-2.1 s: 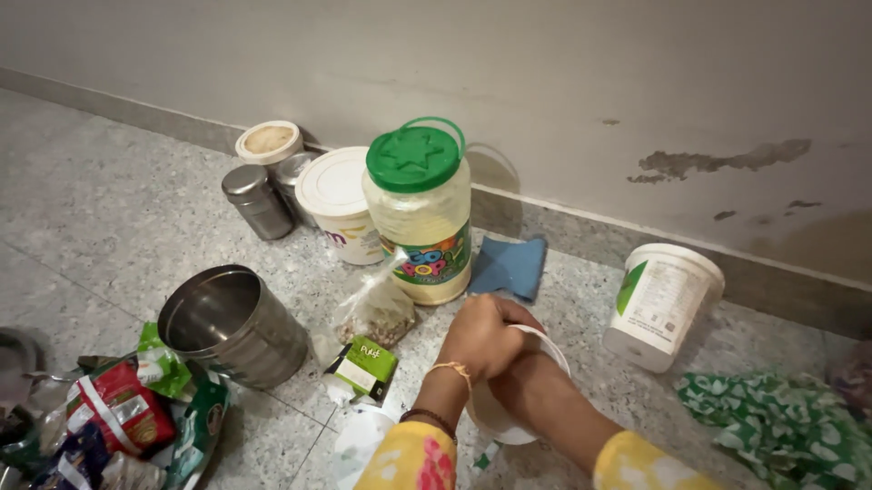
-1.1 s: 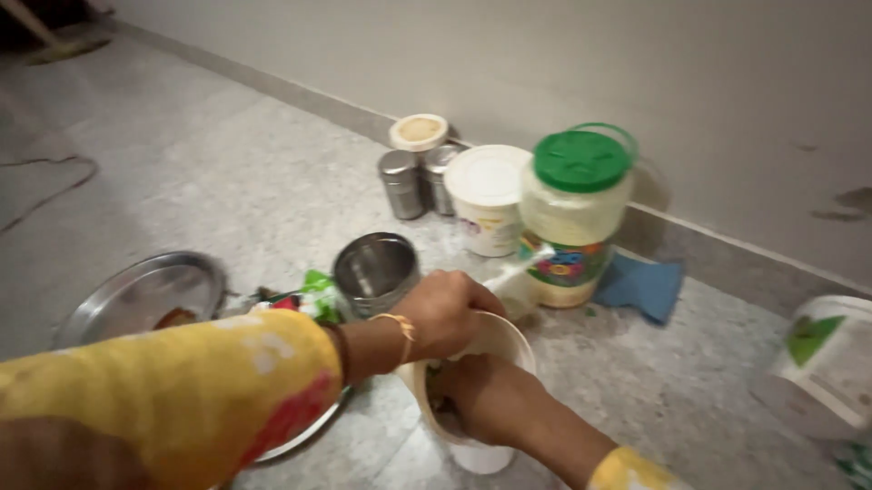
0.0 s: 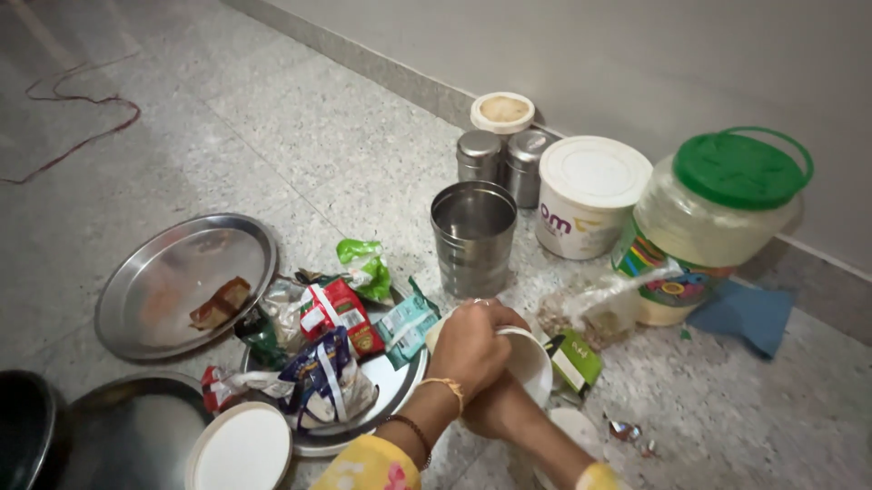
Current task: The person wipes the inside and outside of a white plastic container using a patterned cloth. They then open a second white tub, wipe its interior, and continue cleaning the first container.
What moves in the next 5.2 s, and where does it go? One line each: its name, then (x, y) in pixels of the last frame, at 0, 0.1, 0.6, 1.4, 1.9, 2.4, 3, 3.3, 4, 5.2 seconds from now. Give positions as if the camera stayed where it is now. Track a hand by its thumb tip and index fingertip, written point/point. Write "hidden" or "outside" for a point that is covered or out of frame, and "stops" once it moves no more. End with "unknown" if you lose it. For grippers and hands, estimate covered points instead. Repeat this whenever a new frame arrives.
white plastic container: (497, 370) (494, 377) (499, 398) (494, 390) (497, 393) (489, 422) (491, 409) (498, 424) (505, 416) (504, 404)
left hand: (491, 336)/(516, 328) (488, 336)/(514, 331) (498, 358)/(526, 352) (501, 362)/(528, 356) (493, 355)/(520, 348) (509, 371)/(521, 369) (468, 360)/(503, 345) (502, 372)/(527, 360) (503, 360)/(520, 354) (489, 363)/(512, 348)
right hand: (454, 390)/(449, 382) (464, 410)/(462, 412) (470, 397)/(465, 380) (473, 402)/(469, 401) (500, 452)/(497, 448) (528, 443)/(529, 429) (511, 454)/(504, 442) (509, 446)/(503, 434) (487, 437)/(482, 433) (462, 439)/(467, 441)

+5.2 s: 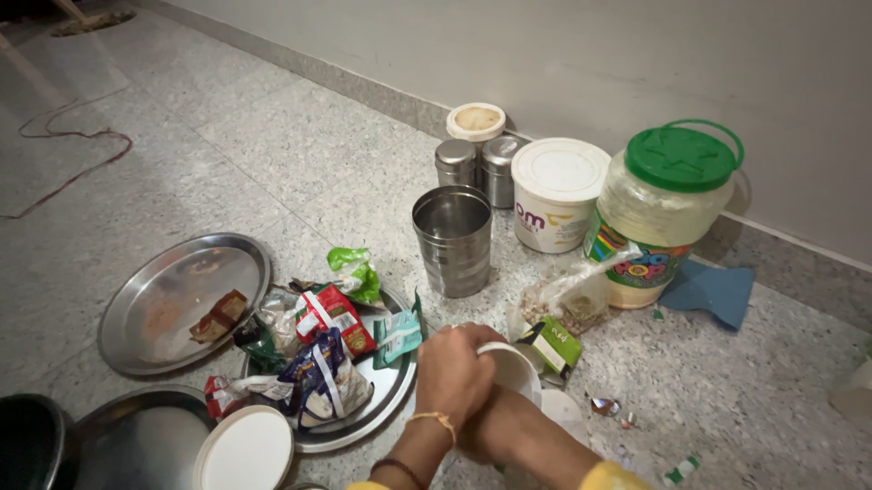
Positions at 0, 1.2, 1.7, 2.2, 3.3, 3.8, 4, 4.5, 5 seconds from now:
white plastic container: (493, 392) (491, 409) (495, 390) (478, 392) (472, 393) (488, 400) stops
green patterned cloth scrap: hidden hidden hidden (491, 404) (463, 441) hidden hidden hidden hidden
left hand: (477, 354)/(498, 340) (466, 364)/(490, 351) (461, 355)/(485, 338) (441, 358)/(465, 343) (455, 348)/(465, 340) (460, 358)/(485, 347) (460, 359)/(484, 348) (468, 359)/(492, 349) (462, 354)/(485, 342)
right hand: (458, 431)/(463, 433) (468, 420)/(472, 423) (451, 431)/(452, 417) (521, 446)/(498, 425) (457, 396)/(443, 381) (439, 419)/(437, 408) (447, 425)/(447, 425) (449, 416)/(447, 410) (431, 421)/(428, 423)

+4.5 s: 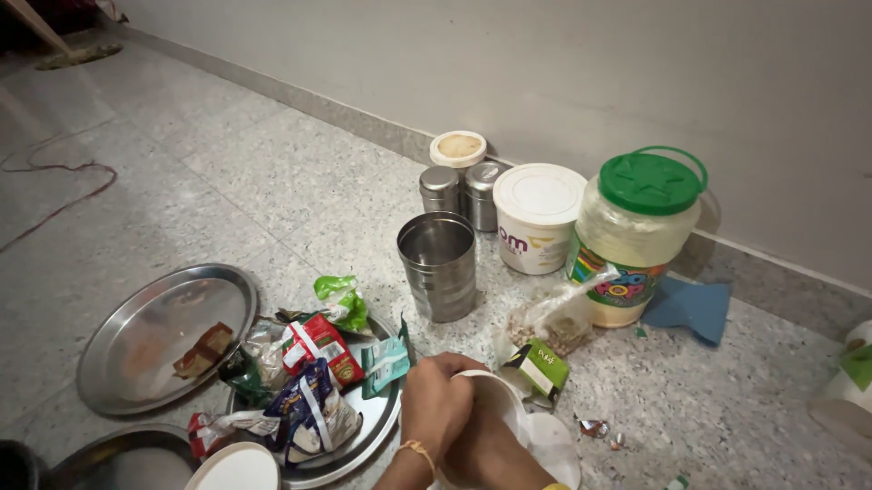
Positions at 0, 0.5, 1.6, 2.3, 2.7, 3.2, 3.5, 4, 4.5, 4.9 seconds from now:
white plastic container: (474, 425) (475, 424) (479, 421) (457, 398) (467, 417) (452, 419) (459, 427) (470, 421) (472, 409) (472, 420)
green patterned cloth scrap: hidden hidden (505, 443) (593, 410) (566, 401) (427, 404) (447, 377) (443, 389) (465, 366) (439, 371)
left hand: (459, 383)/(482, 371) (452, 378)/(475, 365) (441, 381)/(460, 364) (509, 461)/(488, 421) (422, 393)/(439, 397) (410, 407)/(426, 397) (413, 410)/(430, 399) (416, 404)/(434, 404) (418, 389)/(436, 397) (420, 400)/(433, 404)
right hand: (446, 439)/(445, 432) (427, 445)/(425, 448) (539, 458)/(536, 460) (600, 403)/(564, 378) (561, 379)/(557, 380) (435, 421)/(430, 401) (450, 378)/(454, 369) (432, 416)/(432, 372) (447, 430)/(430, 355) (441, 463)/(442, 370)

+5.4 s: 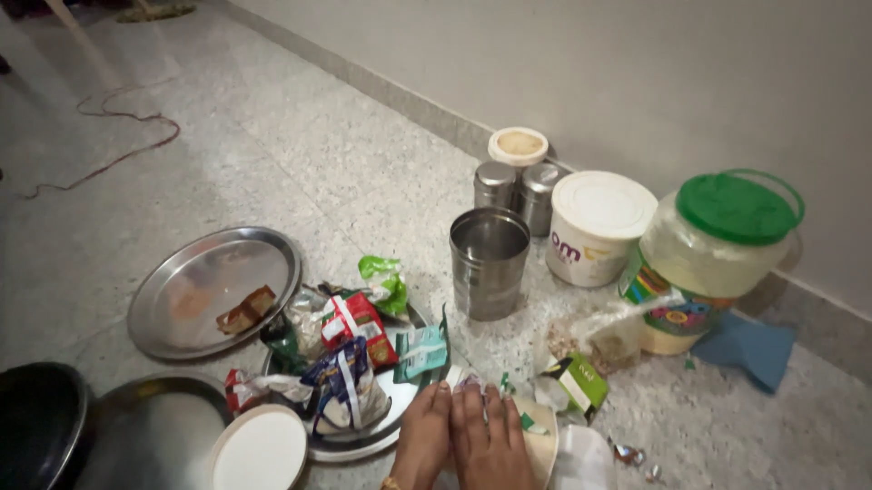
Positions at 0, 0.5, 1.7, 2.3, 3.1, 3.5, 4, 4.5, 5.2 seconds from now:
white plastic container: (501, 429) (494, 406) (501, 415) (499, 422) (497, 420) (497, 413) (497, 417) (497, 421) (496, 427)
green patterned cloth scrap: (499, 399) hidden (456, 390) (456, 374) (465, 370) (470, 402) (467, 395) (465, 387) (534, 389)
left hand: (443, 391)/(459, 391) (451, 388)/(458, 386) (445, 423)/(453, 402) (446, 418)/(449, 405) (444, 423)/(448, 407) (439, 418)/(446, 406) (444, 430)/(451, 412) (437, 354)/(460, 376) (441, 387)/(457, 394)
right hand: (464, 435)/(465, 393) (483, 408)/(482, 366) (468, 429)/(451, 402) (465, 399)/(453, 379) (466, 377)/(466, 356) (461, 446)/(460, 411) (474, 464)/(468, 358) (460, 428)/(458, 386) (478, 434)/(484, 384)

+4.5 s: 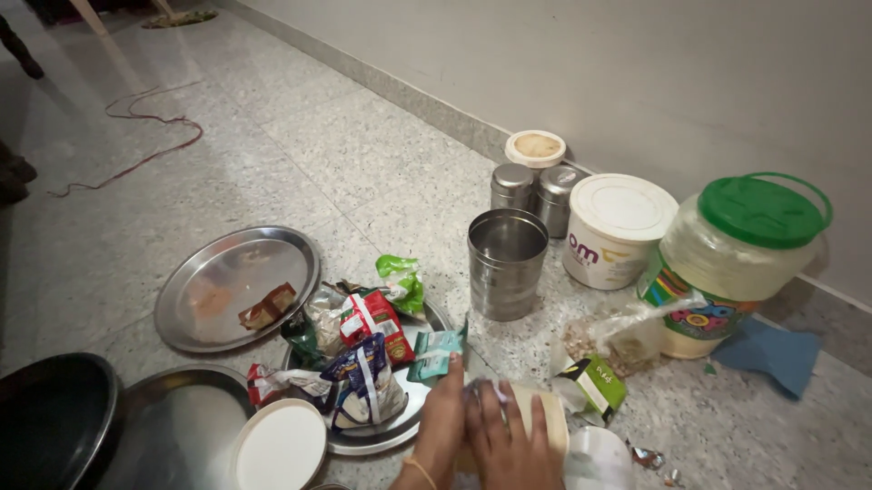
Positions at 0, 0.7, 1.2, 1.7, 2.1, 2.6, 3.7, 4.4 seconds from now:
white plastic container: (511, 427) (510, 433) (492, 403) (471, 385) (502, 422) (517, 431) (528, 440) (520, 420)
green patterned cloth scrap: (480, 392) (549, 396) (595, 399) (587, 401) (581, 403) (454, 410) hidden hidden
left hand: (451, 359)/(474, 381) (456, 391)/(472, 399) (442, 384)/(453, 394) (423, 370)/(434, 376) (449, 415)/(460, 405) (458, 426)/(464, 402) (473, 390)/(481, 400) (466, 396)/(476, 394)
right hand: (475, 433)/(473, 391) (492, 439)/(498, 390) (597, 358)/(594, 364) (503, 455)/(502, 420) (585, 373)/(582, 369) (456, 409)/(454, 372) (486, 367)/(490, 375) (488, 448)/(483, 367)

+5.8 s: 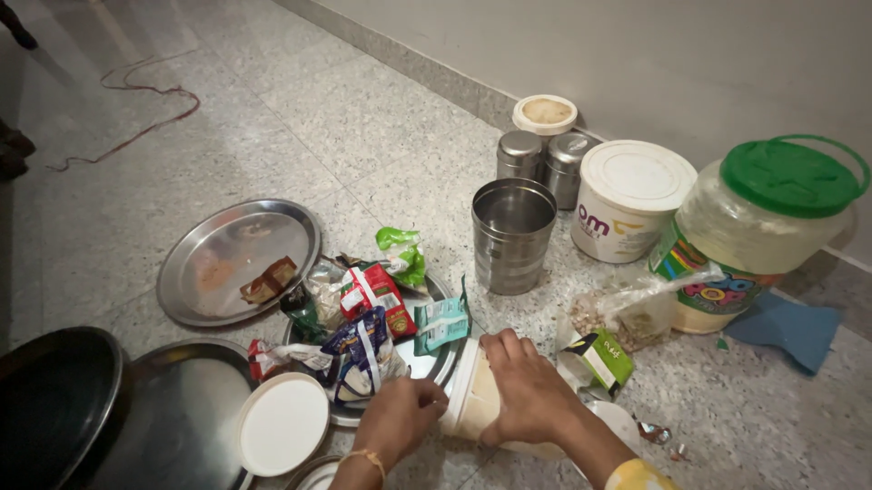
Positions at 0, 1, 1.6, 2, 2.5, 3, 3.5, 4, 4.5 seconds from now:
white plastic container: (504, 402) (502, 402) (506, 395) (526, 392) (523, 377) (522, 380) (518, 387) (510, 380) (517, 382)
green patterned cloth scrap: hidden hidden hidden hidden hidden hidden hidden (575, 381) (561, 349)
left hand: (439, 404)/(442, 396) (458, 339)/(450, 348) (376, 378)/(372, 375) (397, 405)/(395, 395) (465, 373)/(473, 374) (481, 345)/(482, 333) (483, 340)/(480, 338) (486, 320)/(481, 321) (476, 323)/(478, 322)
right hand: (488, 442)/(488, 341) (486, 449)/(482, 344) (495, 442)/(497, 339) (507, 426)/(517, 324) (528, 428)/(553, 327) (527, 435)/(553, 334) (518, 441)/(554, 340) (556, 388)/(559, 347) (552, 356)/(551, 333)

